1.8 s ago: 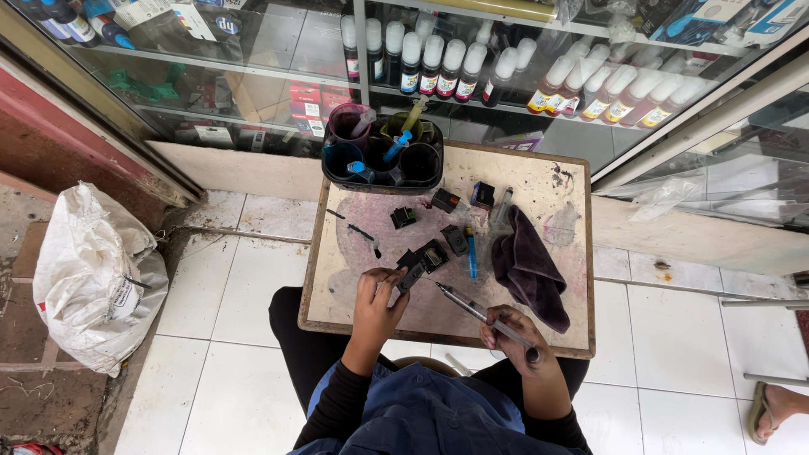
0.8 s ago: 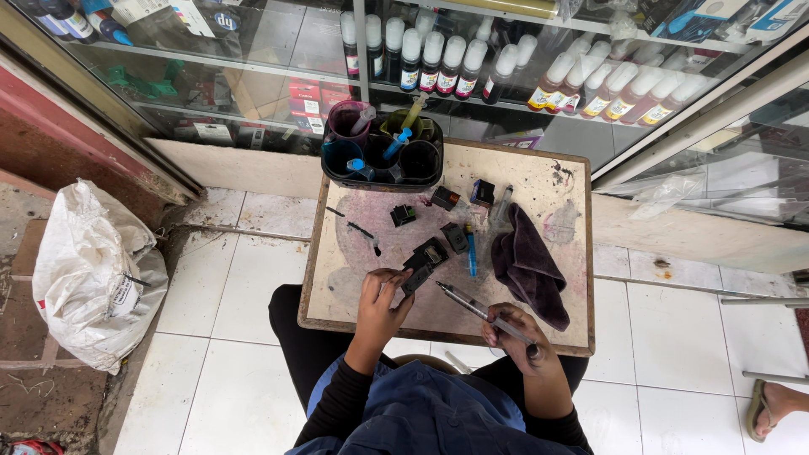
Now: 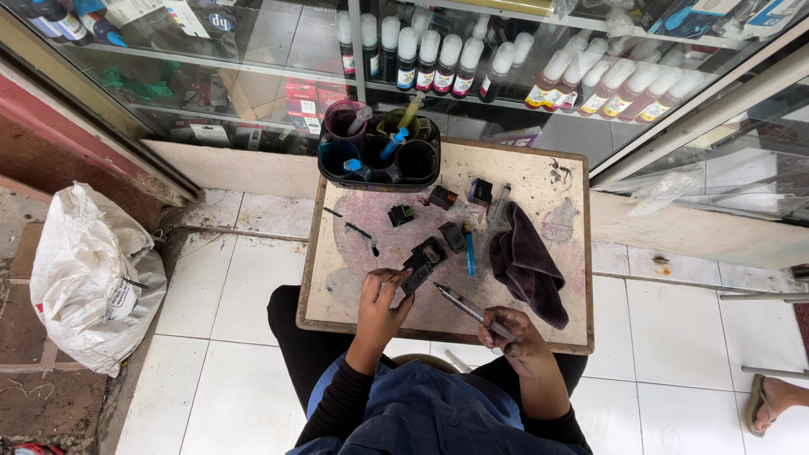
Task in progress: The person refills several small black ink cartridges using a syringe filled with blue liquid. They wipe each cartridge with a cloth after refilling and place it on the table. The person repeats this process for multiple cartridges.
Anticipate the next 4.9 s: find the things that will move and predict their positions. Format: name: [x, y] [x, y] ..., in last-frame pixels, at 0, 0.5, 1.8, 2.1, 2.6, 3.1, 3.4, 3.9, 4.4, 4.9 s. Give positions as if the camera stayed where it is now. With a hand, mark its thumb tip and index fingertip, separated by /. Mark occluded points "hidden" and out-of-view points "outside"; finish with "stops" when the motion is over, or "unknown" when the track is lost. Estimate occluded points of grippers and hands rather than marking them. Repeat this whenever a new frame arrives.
black ink cartridge: [416, 279] [418, 282] [396, 253] [398, 253] hidden hidden hidden [388, 256] [388, 256] [398, 255]
clear syringe stained with dark ink: [479, 315] [477, 311] [489, 232] [471, 170] [443, 161] [447, 178] [442, 175] [441, 179] [443, 187] [469, 242]
left hand: [414, 290]/[408, 272] [415, 290]/[410, 273] [398, 267]/[389, 251] [399, 268]/[384, 252] [433, 185]/[431, 187] [437, 167]/[447, 178] [430, 163]/[445, 170] [431, 167]/[443, 175] [430, 167]/[444, 181] [407, 272]/[391, 246]
right hand: [508, 352]/[485, 325] [503, 345]/[487, 325] [501, 240]/[504, 227] [485, 175]/[480, 160] [461, 166]/[456, 155] [449, 176]/[448, 163] [439, 174]/[442, 163] [436, 183]/[440, 173] [441, 202]/[446, 174] [486, 280]/[483, 241]

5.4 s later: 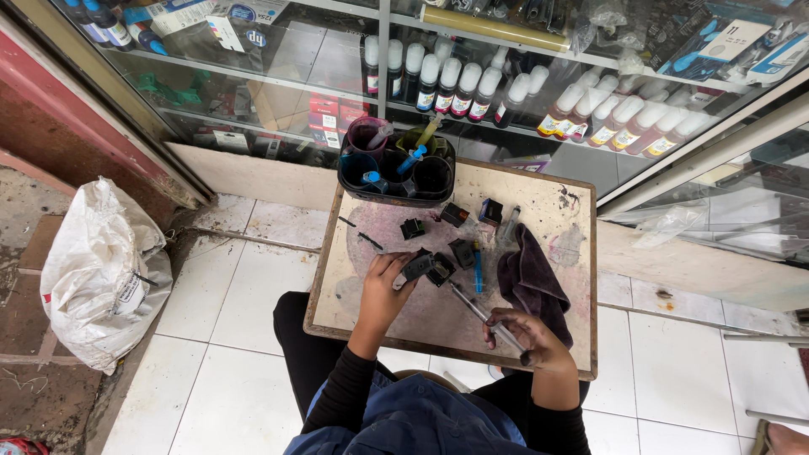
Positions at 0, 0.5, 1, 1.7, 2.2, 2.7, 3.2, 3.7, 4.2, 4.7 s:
black ink cartridge: [417, 265] [434, 275] [437, 277] [439, 279] [423, 267] [406, 264] [403, 264] stops
clear syringe stained with dark ink: [488, 320] [496, 322] [491, 325] [487, 320] [499, 304] [520, 233] [474, 172] [456, 192] stops
left hand: [415, 276]/[413, 256] [427, 282]/[428, 263] [430, 285]/[433, 267] [430, 287]/[434, 268] [423, 278]/[418, 258] [407, 278]/[399, 256] [446, 189]/[462, 195] [449, 181]/[461, 189] stops
right hand: [523, 365]/[489, 319] [539, 358]/[499, 319] [527, 364]/[506, 329] [515, 354]/[502, 350] [510, 324]/[501, 302] [519, 235]/[517, 229] [472, 172]/[484, 159] [451, 189]/[457, 186] [452, 192]/[461, 189] [452, 191]/[464, 188]

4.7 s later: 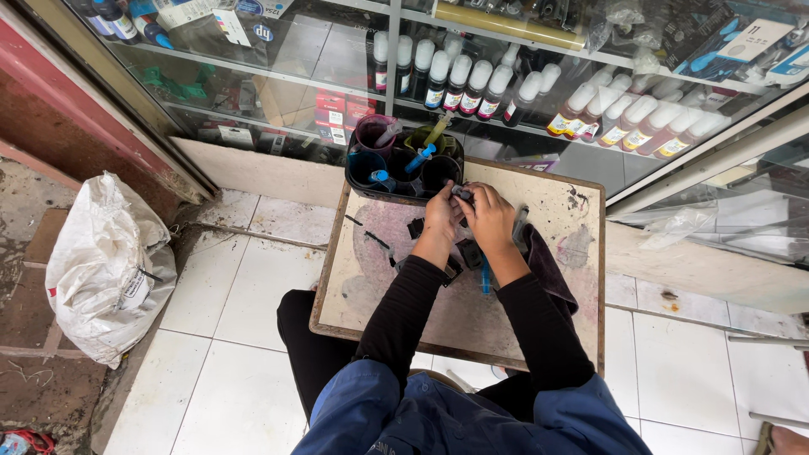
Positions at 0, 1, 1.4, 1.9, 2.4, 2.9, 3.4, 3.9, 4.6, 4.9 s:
black ink cartridge: [401, 267] [401, 267] [411, 261] [411, 262] [422, 260] [437, 274] [440, 275] [442, 278] [444, 284] [444, 286]
clear syringe stained with dark ink: [461, 192] [462, 210] [490, 251] [487, 297] [509, 315] [517, 329] [511, 337] [506, 334] [499, 334] [499, 336]
left hand: [451, 180]/[461, 188] [460, 187]/[461, 201] [419, 273]/[401, 242] [414, 279]/[401, 257] [414, 272]/[414, 252] [429, 281]/[429, 265] [431, 287]/[430, 271] [433, 290]/[431, 270] [438, 291]/[436, 276] [438, 291]/[436, 277]
right hand: [456, 193]/[468, 191] [455, 225]/[460, 200] [490, 265]/[490, 239] [507, 315]/[501, 290] [556, 329]/[505, 315] [567, 371]/[515, 335] [557, 389]/[508, 355] [545, 375]/[507, 345] [537, 375]/[498, 347] [533, 380]/[495, 345]

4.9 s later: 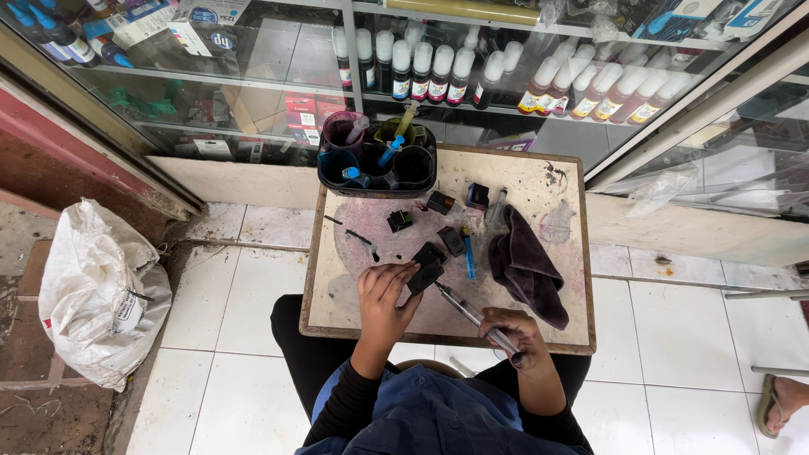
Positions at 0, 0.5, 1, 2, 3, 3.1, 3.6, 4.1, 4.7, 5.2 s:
black ink cartridge: [423, 278] [423, 278] [424, 279] [397, 267] [401, 270] [409, 270] [444, 288] [435, 293] [432, 294] [430, 283]
clear syringe stained with dark ink: [480, 322] [473, 317] [471, 315] [449, 175] [426, 177] stops
dark purple cloth: [526, 265] [526, 265] [526, 265] [526, 265] [523, 262] [530, 272] [508, 285] [503, 285] [504, 285] [497, 283]
left hand: [421, 284]/[417, 270] [419, 284]/[416, 269] [421, 284]/[418, 270] [399, 280]/[390, 264] [405, 283]/[393, 268] [412, 283]/[399, 270] [450, 297]/[438, 287] [438, 299]/[429, 291] [441, 298]/[432, 288] [435, 295]/[422, 283]
right hand: [519, 362]/[481, 331] [503, 359]/[482, 336] [496, 350]/[484, 339] [466, 170]/[449, 172] [529, 274]/[538, 263] [558, 270]/[560, 267] [455, 296]/[456, 287] [447, 298]/[437, 284] [454, 300]/[445, 291] [493, 274]/[488, 272]

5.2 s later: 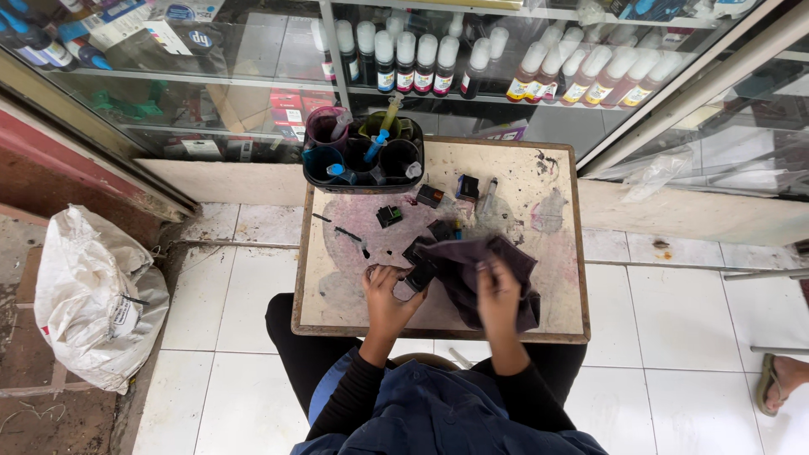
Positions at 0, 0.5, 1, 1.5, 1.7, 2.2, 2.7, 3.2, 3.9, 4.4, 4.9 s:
black ink cartridge: [418, 277] [415, 290] [422, 281] [385, 263] [373, 263] [365, 257] [372, 255] [367, 259] [390, 257] [391, 260] [421, 268]
dark purple cloth: [483, 276] [483, 281] [475, 270] [480, 281] [505, 262] [520, 246] [522, 249] [506, 236] [528, 266] [527, 298] [480, 284]
left hand: [425, 288]/[411, 276] [433, 296]/[421, 284] [428, 294]/[414, 283] [393, 273]/[378, 269] [375, 268]/[366, 274] [357, 263]/[359, 269] [362, 262]/[363, 267] [357, 266]/[361, 281] [380, 263]/[388, 266] [378, 261]/[390, 266] [408, 268]/[422, 273]
right hand: [483, 266]/[478, 263] [445, 295]/[428, 279] [495, 253]/[485, 241] [509, 259]/[488, 257] [564, 236]/[545, 225] [490, 271]/[481, 258] [475, 207]/[479, 194] [404, 180]/[404, 150] [555, 241]/[560, 234] [552, 255]/[559, 256] [510, 268]/[512, 259]

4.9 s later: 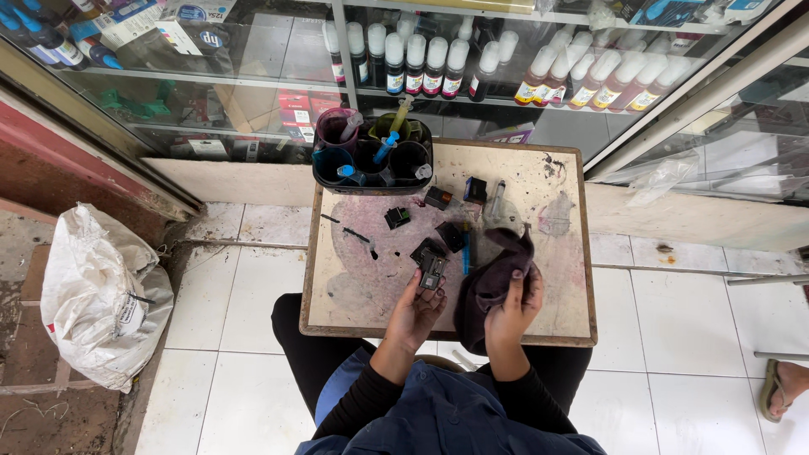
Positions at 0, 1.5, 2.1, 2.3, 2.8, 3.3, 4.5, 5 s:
black ink cartridge: [430, 272] [450, 281] [448, 281] [446, 281] [439, 281] [404, 269] [395, 267] hidden
clear syringe stained with dark ink: [422, 171] [422, 171] [422, 171] [422, 171] [422, 171] [422, 171] [439, 163] [433, 180]
dark purple cloth: [490, 288] [477, 274] [473, 280] [472, 281] [474, 288] [492, 287] [480, 301] [480, 301]
left hand: [417, 271]/[431, 277] [442, 278]/[452, 284] [436, 277]/[446, 284] [436, 277]/[444, 287] [426, 274]/[436, 286] [413, 277]/[395, 262] [410, 271]/[389, 252] [422, 162]/[434, 177]
right hand: [520, 272]/[522, 263] [472, 261]/[470, 271] [455, 275]/[457, 273] [459, 268]/[461, 268] [451, 275]/[455, 273] [519, 224]/[524, 212] [451, 157]/[452, 151] [430, 175]/[431, 173]

